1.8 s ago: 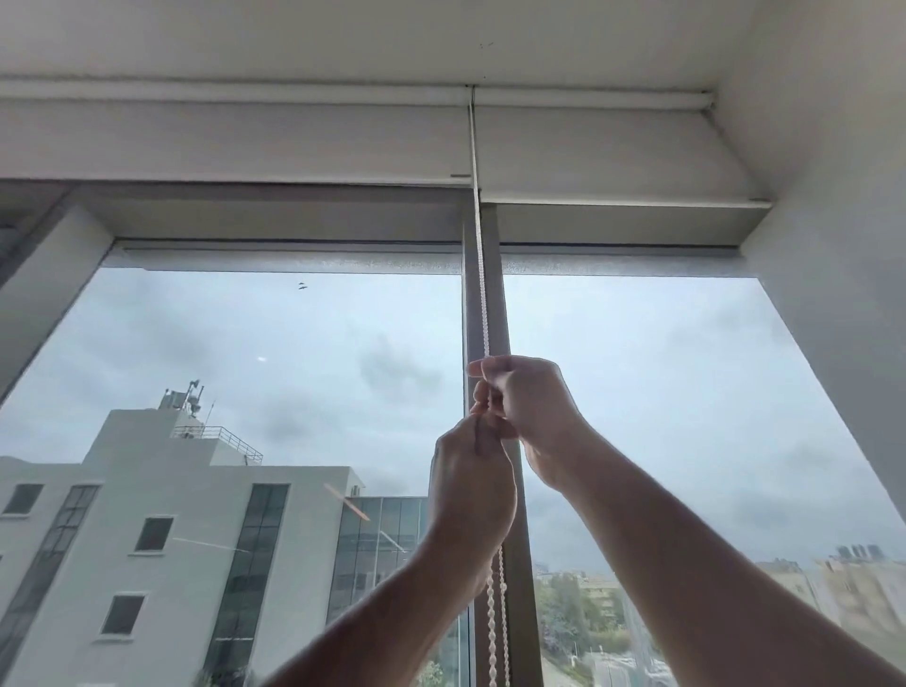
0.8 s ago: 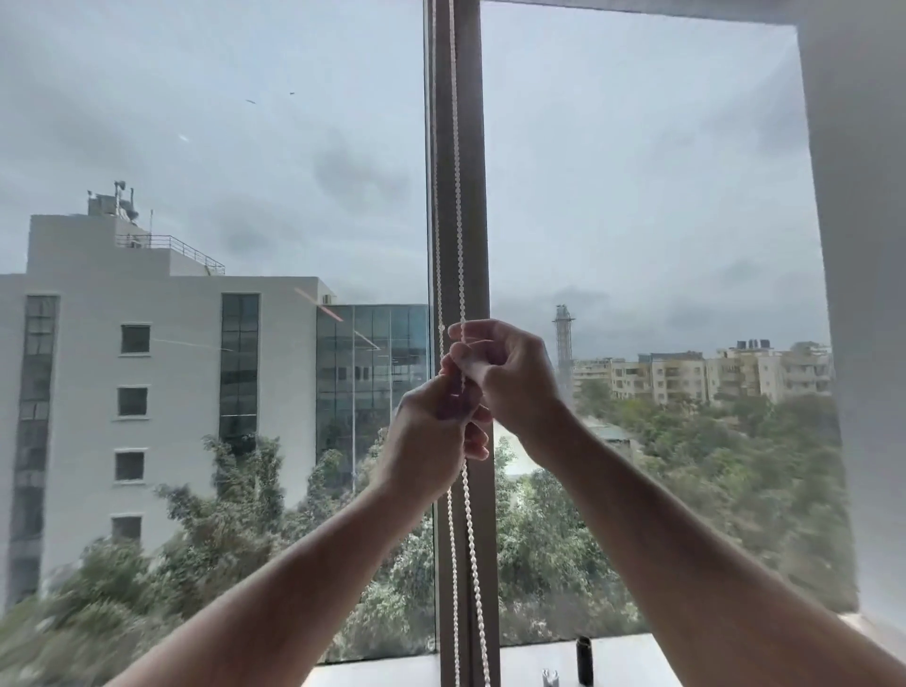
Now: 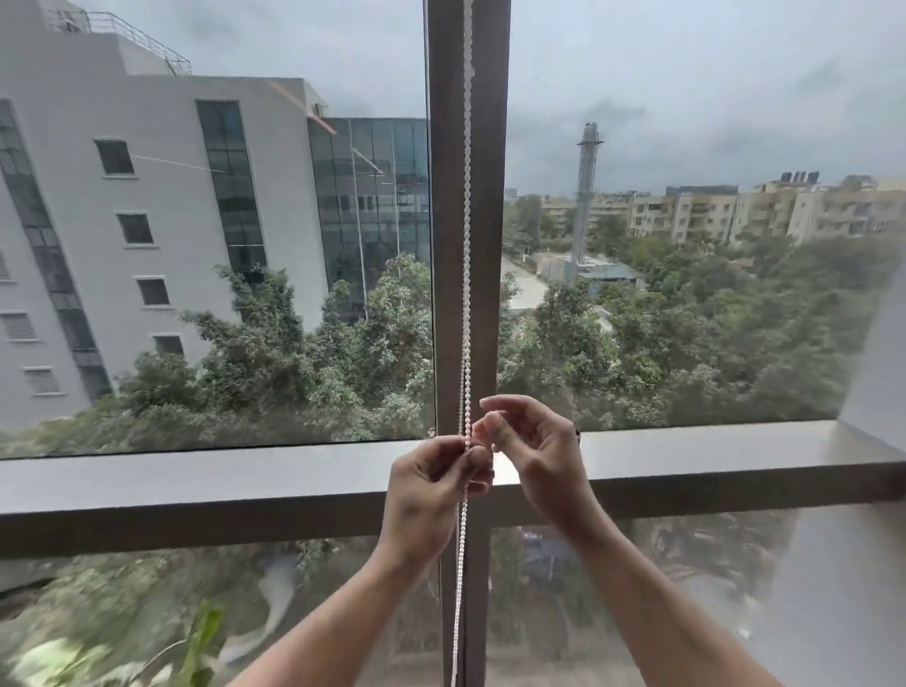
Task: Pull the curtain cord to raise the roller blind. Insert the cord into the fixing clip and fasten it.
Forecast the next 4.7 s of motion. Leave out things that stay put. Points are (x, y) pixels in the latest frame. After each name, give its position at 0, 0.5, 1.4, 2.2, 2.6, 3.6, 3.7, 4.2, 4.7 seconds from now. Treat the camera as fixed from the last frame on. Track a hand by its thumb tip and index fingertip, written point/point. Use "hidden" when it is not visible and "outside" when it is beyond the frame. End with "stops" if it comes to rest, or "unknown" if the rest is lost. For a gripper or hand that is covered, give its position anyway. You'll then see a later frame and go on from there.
white beaded blind cord: (467, 382) (458, 413) (466, 433) (488, 492) (471, 495) (453, 492) (458, 493) (466, 491) (482, 491)
black cylindrical cord weight: (577, 444) (574, 444) (563, 459) (478, 590) (470, 590) (462, 604) (465, 604) stops
left hand: (482, 452)/(487, 447) (473, 536)/(478, 536) (485, 585)/(482, 578) (495, 596)/(498, 564) (479, 599)/(480, 557) (470, 596)/(469, 558) (472, 595)/(471, 560) (481, 610)/(477, 561) (489, 620)/(482, 568)
right hand: (485, 414)/(482, 403) (562, 449)/(575, 438) (550, 463)/(563, 454) (472, 600)/(468, 570) (470, 614)/(460, 573) (471, 598)/(461, 574) (474, 599)/(464, 573) (467, 609)/(461, 581) (467, 619)/(482, 586)

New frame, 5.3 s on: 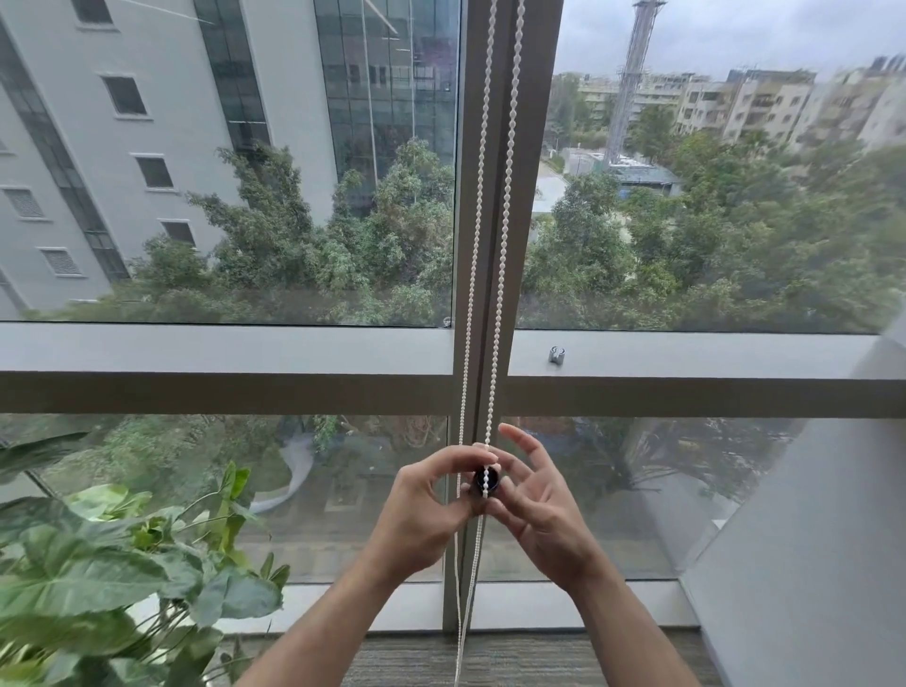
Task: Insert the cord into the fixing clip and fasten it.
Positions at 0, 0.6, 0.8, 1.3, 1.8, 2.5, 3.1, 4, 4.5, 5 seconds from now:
white beaded blind cord: (494, 368) (487, 356) (484, 349) (487, 337) (483, 347) (483, 362) (478, 367) stops
black cylindrical cord weight: (486, 480) (478, 460) (478, 463) (481, 466) (480, 462) (478, 466) (475, 477) (478, 483) (476, 488) (477, 498)
small silver cord clip: (556, 356) (556, 356) (556, 356) (557, 360) (524, 392) (487, 449) (475, 463) stops
right hand: (490, 478)/(495, 428) (559, 387)/(570, 385) (558, 360)/(581, 350) (549, 359)/(562, 360) (509, 395)/(519, 388) (488, 462)/(482, 434) (490, 460)/(467, 440) (493, 462)/(469, 441) (489, 468)/(471, 447) (495, 459)/(472, 444)

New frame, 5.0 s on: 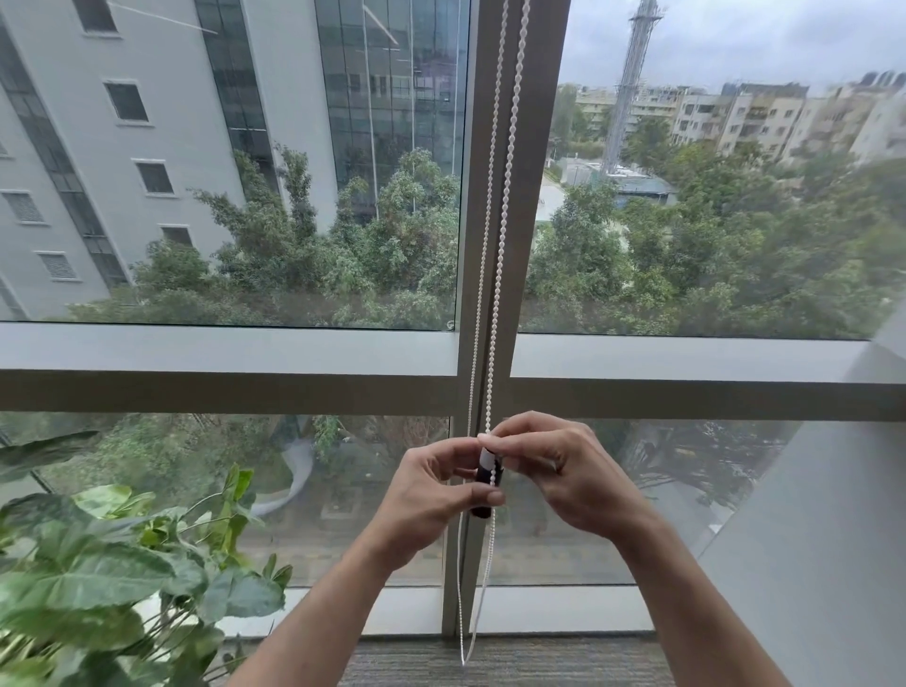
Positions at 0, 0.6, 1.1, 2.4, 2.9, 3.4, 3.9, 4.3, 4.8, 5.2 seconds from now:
white beaded blind cord: (491, 368) (490, 370) (487, 372) (489, 406) (482, 457) (458, 516) (450, 553) (427, 579) (431, 583) (443, 580)
black cylindrical cord weight: (484, 490) (486, 493) (492, 487) (501, 548) (498, 595) (495, 647) (490, 669) (475, 685) outside (474, 670)
small silver cord clip: (488, 458) (492, 459) (489, 452) (478, 540) (478, 583) (480, 634) (479, 655) (469, 674) (470, 685) (472, 665)
left hand: (506, 494)/(502, 450) (504, 499)/(494, 437) (504, 494)/(498, 455) (484, 509)/(482, 505) (484, 550)/(486, 547) (477, 603)/(480, 599) (477, 636)/(481, 634) (462, 648)/(466, 644) (465, 655)/(467, 651) (477, 660)/(482, 652)
right hand: (501, 453)/(480, 438) (499, 463)/(484, 445) (496, 463)/(500, 424) (487, 569)/(484, 546) (484, 622)/(479, 596) (478, 668)/(479, 647) (472, 684)/(477, 666) outside/(465, 684) outside (454, 673)/(455, 659)

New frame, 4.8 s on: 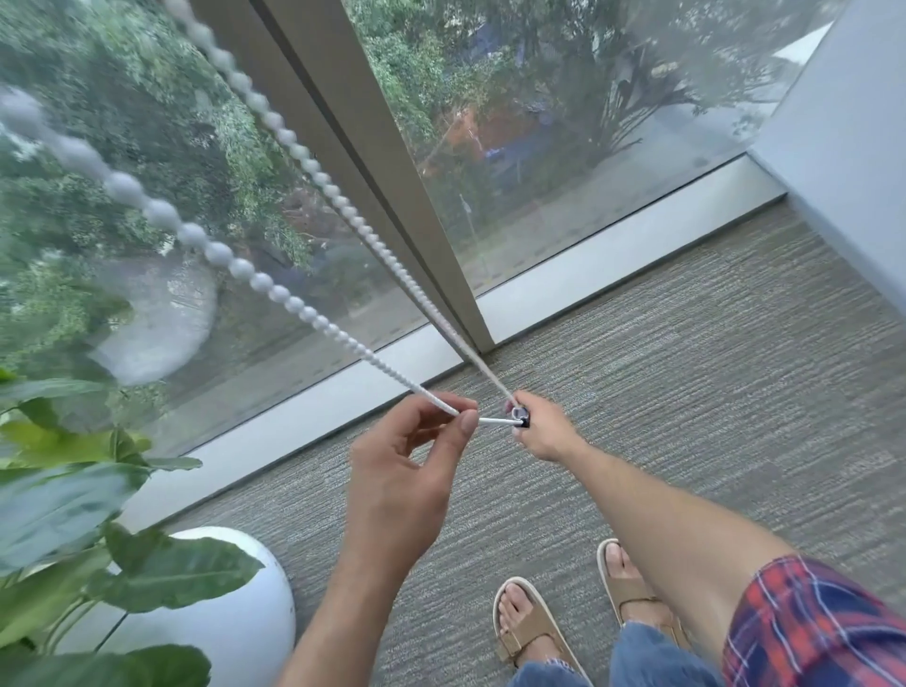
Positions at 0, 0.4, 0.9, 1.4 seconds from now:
white beaded blind cord: (326, 326) (345, 303) (220, 62) hidden
black cylindrical cord weight: (524, 419) (512, 405) (479, 404) (479, 404)
small silver cord clip: (518, 414) (506, 402) (464, 389) (464, 389)
left hand: (476, 416)/(477, 405) (504, 412)/(509, 395) (388, 205)/(387, 169) unknown
right hand: (517, 430)/(508, 415) (488, 412)/(482, 395) (398, 329)/(402, 325) unknown

